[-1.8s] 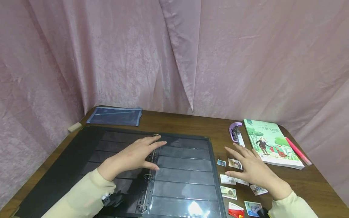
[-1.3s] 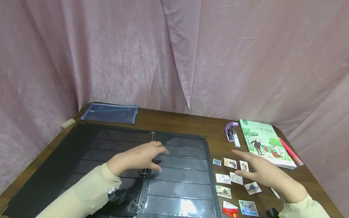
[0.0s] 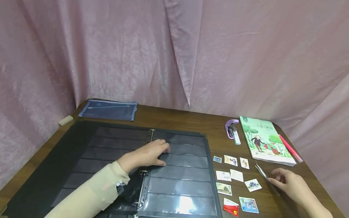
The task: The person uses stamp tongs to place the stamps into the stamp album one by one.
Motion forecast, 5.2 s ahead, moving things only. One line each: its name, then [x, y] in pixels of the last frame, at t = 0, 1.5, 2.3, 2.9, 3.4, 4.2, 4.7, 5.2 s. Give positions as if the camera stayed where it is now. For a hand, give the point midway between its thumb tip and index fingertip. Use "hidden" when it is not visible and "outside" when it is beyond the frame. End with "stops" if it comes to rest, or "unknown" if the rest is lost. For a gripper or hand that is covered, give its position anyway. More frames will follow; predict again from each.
metal stamp tongs: [267, 179] [267, 168] [254, 159] [239, 159] [237, 160] [233, 162] [231, 155] [215, 149]
small blue stamp: [218, 159] [218, 159] [218, 159] [218, 159] [218, 159] [218, 159] [214, 154] [198, 149]
right hand: [267, 177] [267, 173] [254, 161] [237, 159] [233, 161] [232, 162] [231, 156] [215, 150]

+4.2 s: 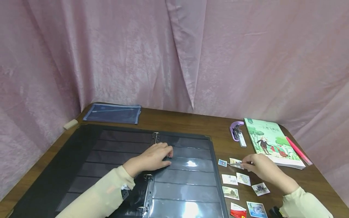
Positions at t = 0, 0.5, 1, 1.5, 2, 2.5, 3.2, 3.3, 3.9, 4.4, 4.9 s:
metal stamp tongs: [240, 164] [237, 157] [220, 151] [203, 151] [193, 153] [190, 156] [194, 152] [197, 150] [221, 146] [239, 151] [252, 161]
small blue stamp: [222, 163] [219, 157] [203, 152] [187, 152] [178, 155] [175, 160] stops
right hand: [239, 165] [237, 158] [221, 153] [203, 152] [194, 154] [192, 156] [196, 152] [198, 150] [221, 147] [239, 151] [251, 161]

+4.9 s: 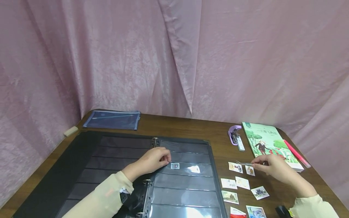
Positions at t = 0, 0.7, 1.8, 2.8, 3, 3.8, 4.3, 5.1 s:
metal stamp tongs: [250, 164] [256, 171] [254, 169] [252, 169] [253, 168] [246, 156] [232, 154] [214, 152]
wide cream stamp with figures: [236, 167] [236, 167] [234, 168] [231, 167] [232, 165] [225, 157] [212, 155] [197, 155]
right hand: [249, 164] [253, 172] [252, 171] [251, 169] [251, 167] [245, 156] [232, 154] [213, 152]

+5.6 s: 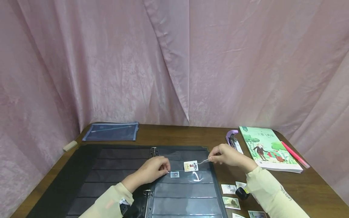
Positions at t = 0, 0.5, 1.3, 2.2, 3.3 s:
metal stamp tongs: [207, 160] [205, 161] [205, 167] [201, 165] [211, 160]
wide cream stamp with figures: [191, 166] [190, 168] [190, 173] stops
right hand: [207, 160] [205, 160] [206, 165] [201, 164] [211, 160]

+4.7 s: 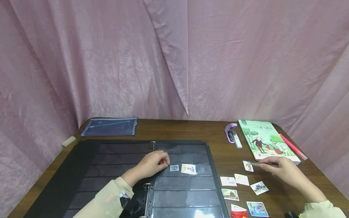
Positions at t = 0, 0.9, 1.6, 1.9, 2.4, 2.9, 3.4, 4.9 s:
metal stamp tongs: [261, 164] [266, 168] [265, 168] [264, 167] [264, 162] [255, 156] [237, 151] [216, 159]
upright white stamp with orange figure: [248, 166] [248, 166] [247, 167] [247, 166] [246, 162] [238, 157] [221, 154] [202, 163]
right hand: [256, 163] [263, 167] [261, 167] [262, 167] [263, 162] [254, 155] [236, 151] [215, 159]

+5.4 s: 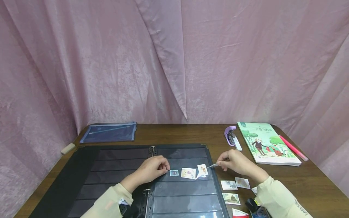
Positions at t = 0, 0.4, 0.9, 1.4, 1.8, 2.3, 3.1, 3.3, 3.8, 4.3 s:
metal stamp tongs: [216, 165] [216, 162] [214, 165] [218, 163] [230, 167] [248, 180] [249, 184] stops
left hand: [166, 170] [167, 170] [167, 170] [166, 170] [167, 170] [165, 186] stops
right hand: [217, 164] [216, 161] [213, 164] [218, 162] [230, 166] [246, 180] [247, 184] [246, 184] stops

